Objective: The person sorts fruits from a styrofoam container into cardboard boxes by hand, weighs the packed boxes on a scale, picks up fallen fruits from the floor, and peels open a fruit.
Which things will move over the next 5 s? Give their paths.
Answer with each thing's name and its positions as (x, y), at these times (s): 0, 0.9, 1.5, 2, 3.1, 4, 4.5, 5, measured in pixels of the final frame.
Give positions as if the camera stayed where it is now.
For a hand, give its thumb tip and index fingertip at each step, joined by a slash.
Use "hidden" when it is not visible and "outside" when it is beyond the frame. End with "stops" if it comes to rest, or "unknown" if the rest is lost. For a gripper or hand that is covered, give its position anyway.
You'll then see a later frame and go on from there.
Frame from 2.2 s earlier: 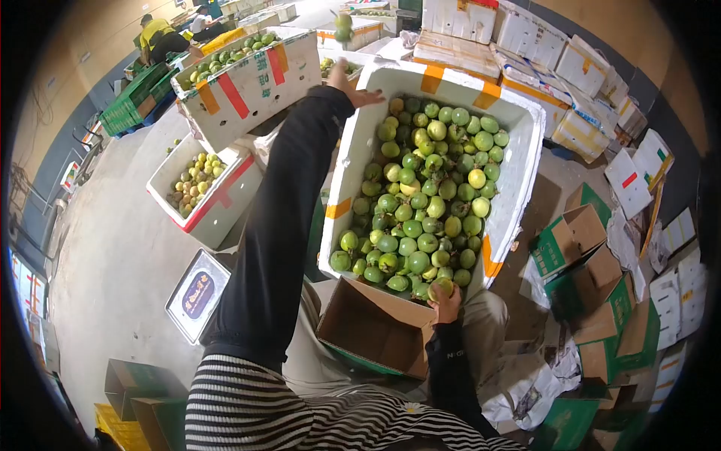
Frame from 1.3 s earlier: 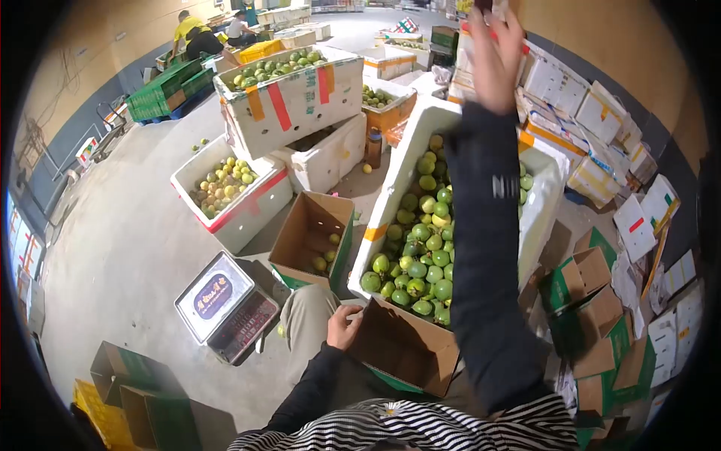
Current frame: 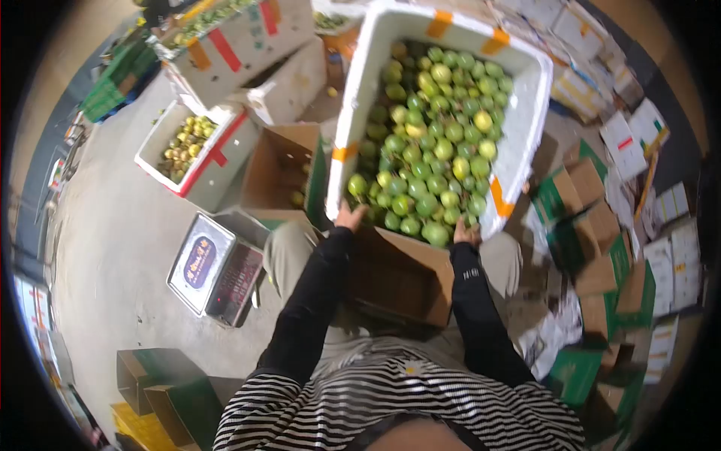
bunch of green passion fruits: (411, 211) (411, 211) (411, 220) (405, 225) (388, 277) stops
left hand: (366, 206)/(344, 197) (370, 195)/(346, 193) (354, 180)/(362, 183) (366, 176)/(375, 188) (373, 199)/(364, 190) stops
right hand: (458, 216)/(474, 223) (478, 212)/(465, 221) (476, 211)/(466, 222) (447, 209)/(441, 206) (459, 218)/(469, 217) (452, 209)/(449, 207) (364, 271)/(367, 247) (404, 204)/(412, 186)

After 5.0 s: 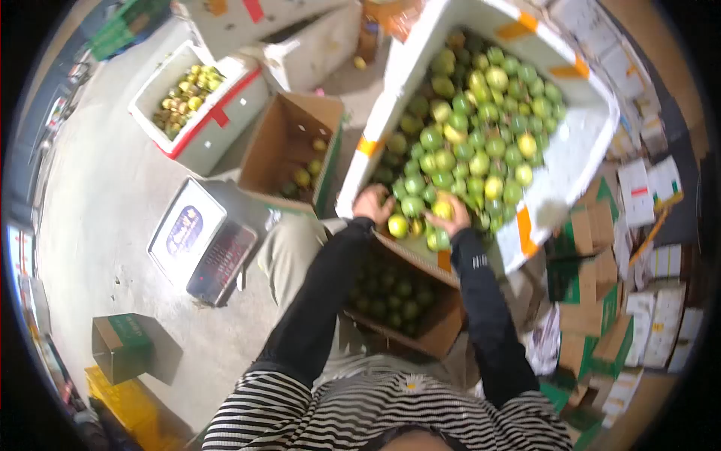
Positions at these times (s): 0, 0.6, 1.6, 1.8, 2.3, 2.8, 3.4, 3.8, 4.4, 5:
yellow-green passion fruit: (443, 210) outside hidden hidden hidden hidden hidden hidden hidden hidden
yellow passion fruit: hidden hidden (442, 259) hidden hidden hidden outside (396, 261) hidden hidden
left hand: (394, 200)/(386, 192) (393, 202)/(386, 193) (392, 200)/(386, 188) (392, 201)/(386, 189) (391, 201)/(385, 188) (391, 201)/(385, 188) (392, 203)/(385, 189) (391, 204)/(384, 188) (392, 204)/(383, 186) (400, 187)/(403, 197)
right hand: (429, 219)/(440, 198) outside (453, 248)/(442, 245) (380, 296)/(379, 285) (347, 292)/(349, 274) (368, 295)/(372, 275) outside (389, 225)/(379, 239) (330, 148)/(319, 109) (480, 234)/(489, 244)

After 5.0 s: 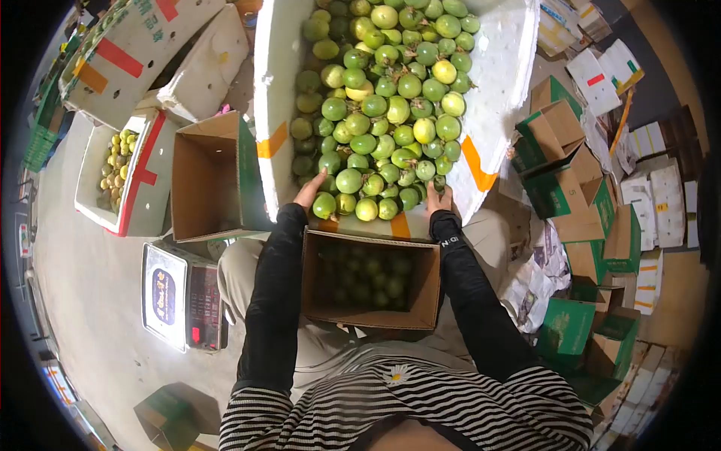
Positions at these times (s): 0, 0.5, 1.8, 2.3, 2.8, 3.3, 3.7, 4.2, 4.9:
bunch of green passion fruits: (370, 189) (372, 191) (376, 210) (365, 279) (365, 279) (365, 279) (365, 279) (365, 279) hidden
bunch of green passion fruits: hidden hidden hidden (383, 173) (383, 173) (370, 183) (368, 183) (371, 204) (365, 287)
left hand: (323, 170)/(334, 177) (321, 158)/(334, 166) (327, 161)/(365, 162) (324, 195)/(314, 182) (318, 169)/(299, 170) unknown
right hand: (429, 184)/(446, 188) (442, 179)/(432, 180) (444, 163)/(399, 156) (452, 184)/(447, 183) (444, 174)/(434, 174) (416, 164)/(410, 170) (397, 170)/(396, 161) (418, 185)/(405, 178) (423, 292)/(431, 282)

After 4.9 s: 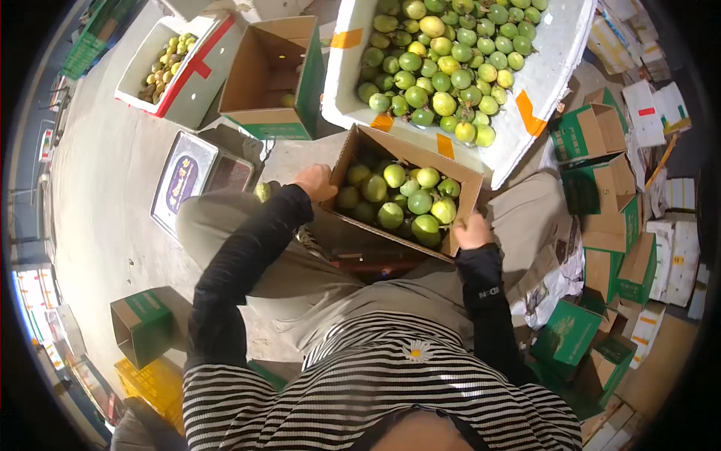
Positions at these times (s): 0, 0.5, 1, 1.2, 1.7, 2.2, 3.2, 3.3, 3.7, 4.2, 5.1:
green cardboard box: (400, 194) (167, 178) (146, 179) (137, 181) stops
bunch of green passion fruits: (400, 197) (173, 179) (135, 177) (124, 176) stops
handful of green passion fruits: hidden hidden hidden hidden hidden (172, 155) (174, 58) (244, 13) (280, 86) stops
left hand: (338, 189)/(321, 181) (112, 233)/(114, 234) (118, 223)/(114, 230) (98, 195)/(93, 200) (153, 163)/(143, 139) (160, 176)/(153, 164) (114, 123)/(102, 95) (157, 94)/(145, 59) (120, 174)/(117, 174) (140, 197)/(137, 198) (105, 103)/(112, 61)
right hand: (456, 220)/(465, 215) (214, 154)/(229, 148) (205, 133)/(200, 125) (336, 149)/(332, 143) (342, 171)/(341, 162) (123, 162)/(115, 150) (119, 121)/(100, 96) (165, 82)/(142, 54) (308, 94)/(291, 66) (357, 141)/(354, 111) (350, 174)/(344, 146)

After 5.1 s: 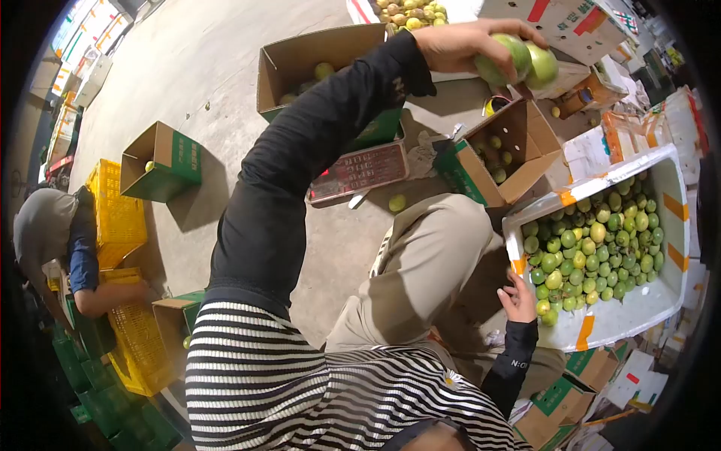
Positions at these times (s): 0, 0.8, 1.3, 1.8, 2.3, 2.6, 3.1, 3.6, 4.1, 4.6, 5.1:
white styrofoam container with orange tape: (597, 250) (597, 250) (597, 250) (597, 250) (597, 250) (597, 250) (597, 250) (597, 250) (597, 250) (597, 250) (609, 261)
green cardboard box: (327, 88) (327, 88) (330, 88) (171, 183) (158, 256) hidden hidden hidden hidden hidden hidden
green cardboard box: hidden hidden hidden hidden hidden hidden outside outside (555, 421) (501, 329) (501, 329)
bunch of green passion fruits: (310, 81) (310, 81) (329, 70) (205, 184) (151, 264) hidden hidden hidden hidden hidden hidden
left hand: (512, 73)/(545, 53) (524, 62)/outside (322, 98)/(306, 82) (146, 189)/(141, 203) (175, 268)/(161, 263) (329, 246)/(329, 238) (568, 221)/(573, 215) (572, 325)/(575, 321) (603, 364)/(619, 336) (506, 271)/(501, 257) (576, 229)/(577, 208)
right hand: (501, 294)/(512, 272) (489, 294)/(499, 273) (489, 291)/(498, 269) (510, 272)/(511, 250) (499, 269)/(497, 252) (516, 349)/(529, 335) outside outside outside (601, 365)/(609, 368) (599, 347)/(608, 345)

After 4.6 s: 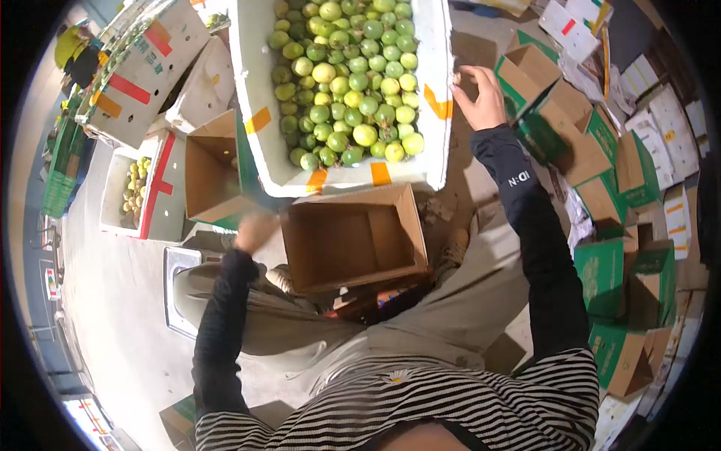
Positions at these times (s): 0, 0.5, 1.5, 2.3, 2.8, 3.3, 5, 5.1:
white styrofoam container with orange tape: (347, 85) (329, 47) (306, 49) stops
left hand: (283, 218)/(273, 218) (263, 127)/(248, 122) (289, 152)/(287, 158) (289, 149)/(288, 149) (294, 151)/(288, 147) (335, 178)/(324, 160) (225, 85)/(231, 77) (283, 135)/(276, 135)
right hand: (454, 86)/(466, 70) (443, 84)/(448, 68) (403, 142)/(416, 137) (417, 138)/(414, 142) (416, 142)/(411, 143) (394, 135)/(405, 124) (398, 144)/(405, 128) (416, 141)/(430, 132)

